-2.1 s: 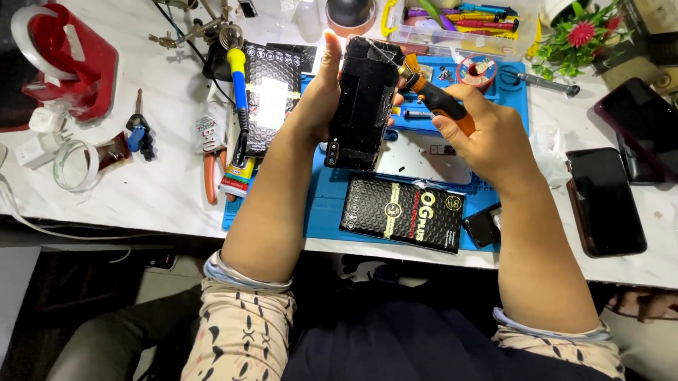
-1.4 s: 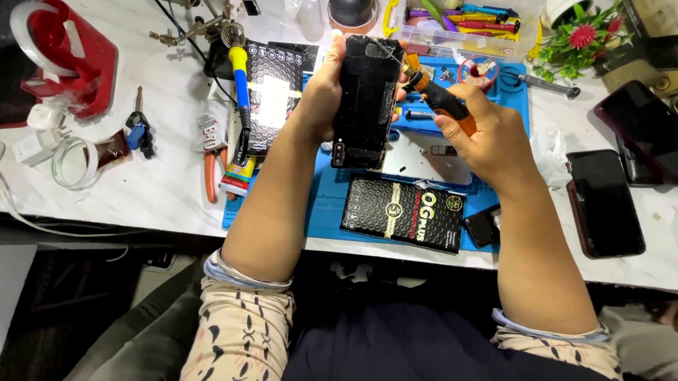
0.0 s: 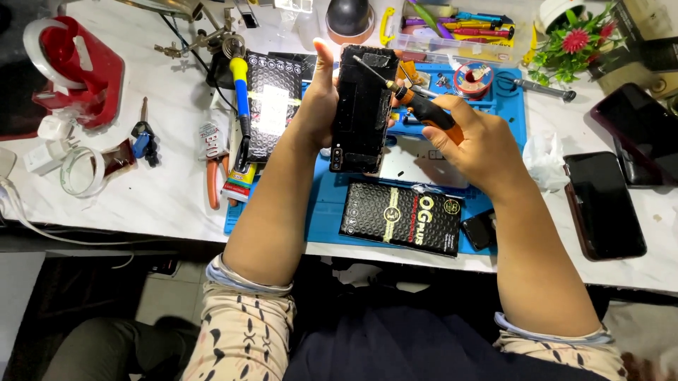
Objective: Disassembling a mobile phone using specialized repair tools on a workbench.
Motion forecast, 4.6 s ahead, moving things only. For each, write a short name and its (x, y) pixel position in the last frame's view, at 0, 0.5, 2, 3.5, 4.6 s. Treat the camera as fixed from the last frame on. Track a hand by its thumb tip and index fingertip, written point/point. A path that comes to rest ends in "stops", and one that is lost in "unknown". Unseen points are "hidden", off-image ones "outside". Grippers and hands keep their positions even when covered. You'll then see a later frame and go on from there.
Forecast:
phone back cover, black inside and bronze outside: (362, 109) (355, 102) (346, 88) (353, 93) (362, 101)
orange and black rotary tool: (429, 112) (420, 130) (551, 61) (576, 64) (566, 67)
left hand: (322, 44)/(400, 70) (302, 34)/(392, 43) (276, 32)/(369, 21) (291, 34)/(383, 31) (315, 38)/(395, 45)
right hand: (428, 132)/(436, 106) (422, 150)/(420, 123) (499, 115)/(548, 50) (513, 109)/(584, 48) (524, 93)/(573, 48)

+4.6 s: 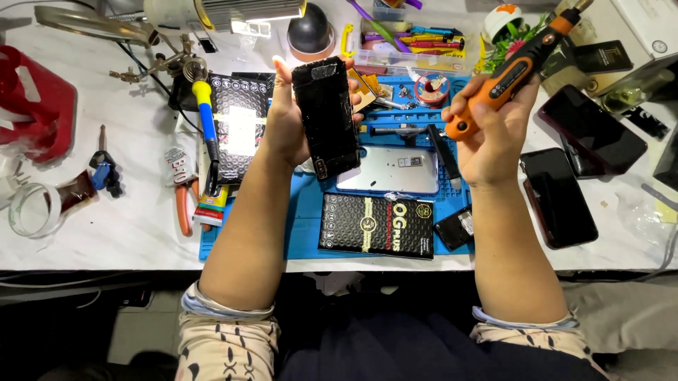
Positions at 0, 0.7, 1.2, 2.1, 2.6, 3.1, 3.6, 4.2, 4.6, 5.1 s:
phone back cover, black inside and bronze outside: (326, 119) (320, 112) (342, 113) (415, 132) (437, 116) (425, 120) (424, 103) (432, 89) (432, 93) (437, 90)
orange and black rotary tool: (509, 78) (386, 166) (389, 173) stops
left hand: (275, 61)/(353, 63) (273, 64)/(338, 51) (314, 79)/(348, 68) (364, 120)/(360, 121) (344, 97)/(349, 99) (379, 123)/(367, 118) (363, 104)/(361, 115) (375, 119)/(358, 120) (364, 104)/(369, 121) (375, 118)/(365, 120)
right hand: (475, 103)/(513, 61) (388, 181)/(384, 162) (391, 151)/(385, 133) (470, 100)/(465, 85) (484, 90)/(494, 93) (473, 95)/(483, 96) (468, 99)/(480, 80) (448, 98)/(449, 87) (417, 117)/(423, 104) (424, 115)/(429, 110)

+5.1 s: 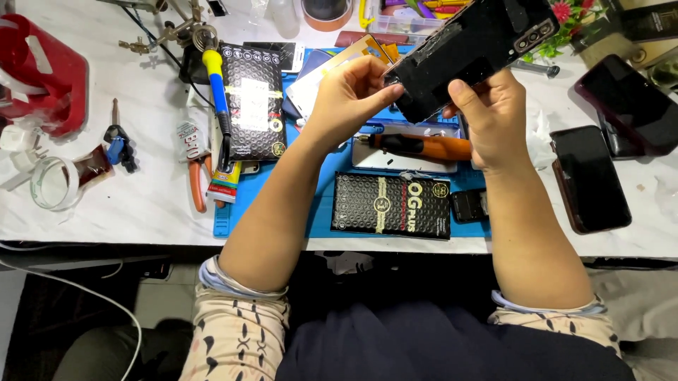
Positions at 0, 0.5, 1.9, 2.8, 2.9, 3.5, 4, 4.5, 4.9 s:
phone back cover, black inside and bronze outside: (470, 55) (470, 45) (501, 26) (469, 89) (473, 98) (442, 113) (422, 115) (448, 78) (441, 88)
left hand: (400, 87)/(388, 89) (392, 76)/(387, 83) (392, 70)/(392, 74) (413, 95)/(412, 44) (414, 93)/(413, 41) (406, 83)/(405, 48) (388, 70)/(387, 47) (401, 104)/(388, 96) (393, 103)/(386, 100)
right hand: (453, 84)/(459, 78) (449, 83)/(447, 73) (483, 66)/(482, 57) (500, 66)/(498, 81) (498, 67)/(499, 78) (464, 89)/(468, 99) (444, 96)/(452, 102) (493, 69)/(487, 78) (463, 80)/(477, 117)

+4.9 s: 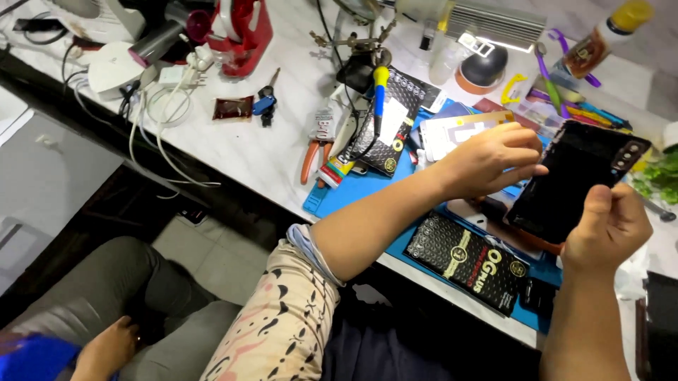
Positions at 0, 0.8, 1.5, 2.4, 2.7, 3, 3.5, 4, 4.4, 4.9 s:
phone back cover, black inside and bronze outside: (577, 182) (573, 188) (574, 189) (548, 164) (579, 170) (569, 169) (574, 171) (567, 170) (560, 171) (556, 170)
left hand: (545, 174)/(532, 169) (539, 149)/(552, 142) (546, 147)/(555, 138) (523, 109)/(514, 125) (545, 144)/(527, 128) (536, 125)/(523, 134) (536, 121)/(524, 131) (522, 129)/(527, 126) (515, 136)/(513, 134) (506, 135)/(508, 134)
right hand: (606, 185)/(600, 222) (599, 187)/(592, 212) (601, 188)/(595, 210) (566, 188)/(560, 199) (616, 183)/(614, 188) (597, 182)/(598, 190) (604, 182)/(604, 192) (595, 186)/(596, 191) (588, 186)/(586, 191) (583, 187)/(582, 191)

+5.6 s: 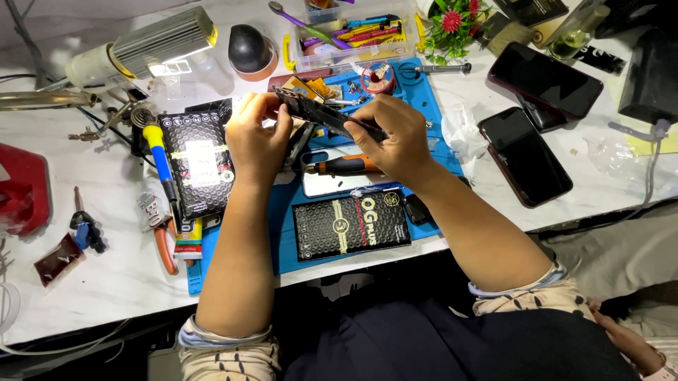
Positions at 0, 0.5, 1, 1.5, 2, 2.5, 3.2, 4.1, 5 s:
phone back cover, black inside and bronze outside: (329, 114) (329, 114) (330, 117) (360, 80) (348, 103) (351, 101) (350, 103) (374, 60) (348, 76)
phone screen with orange flex cable: (297, 104) (297, 104) (297, 104) (297, 104) (297, 104) (297, 104) (297, 104) (286, 109) (278, 90)
left hand: (283, 106)/(281, 107) (282, 109)/(280, 110) (276, 110)/(277, 111) (266, 100)/(270, 99) (299, 109)/(283, 100) (283, 101)/(283, 104) (287, 103)/(279, 102) (292, 114)/(267, 89) (267, 108)/(263, 96)
right hand: (348, 117)/(351, 122) (346, 119)/(351, 122) (344, 122)/(349, 124) (381, 96)/(393, 102) (361, 108)/(374, 115) (367, 102)/(375, 107) (366, 102)/(376, 104) (402, 71)/(406, 70) (376, 94)/(374, 72)

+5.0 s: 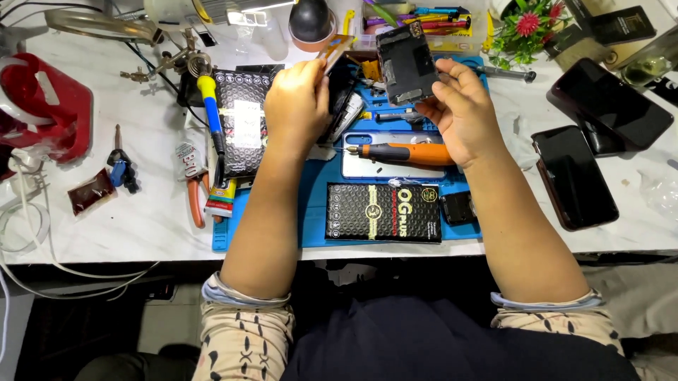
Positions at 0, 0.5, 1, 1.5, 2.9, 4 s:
phone back cover, black inside and bronze outside: (407, 64) (387, 91) (416, 45) (366, 65) (260, 122) (266, 133)
phone screen with orange flex cable: (334, 66) (365, 51) (342, 66) (355, 86) (258, 131) (266, 140)
left hand: (325, 80)/(323, 67) (331, 73)/(333, 54) (336, 69)/(330, 66) (328, 65)/(354, 61) (289, 184)/(292, 153) (10, 377)/outside
right hand: (439, 85)/(440, 63) (413, 104)/(416, 73) (417, 102)/(438, 62) (385, 123)/(392, 84) (407, 103)/(404, 98) (406, 98)/(403, 97)

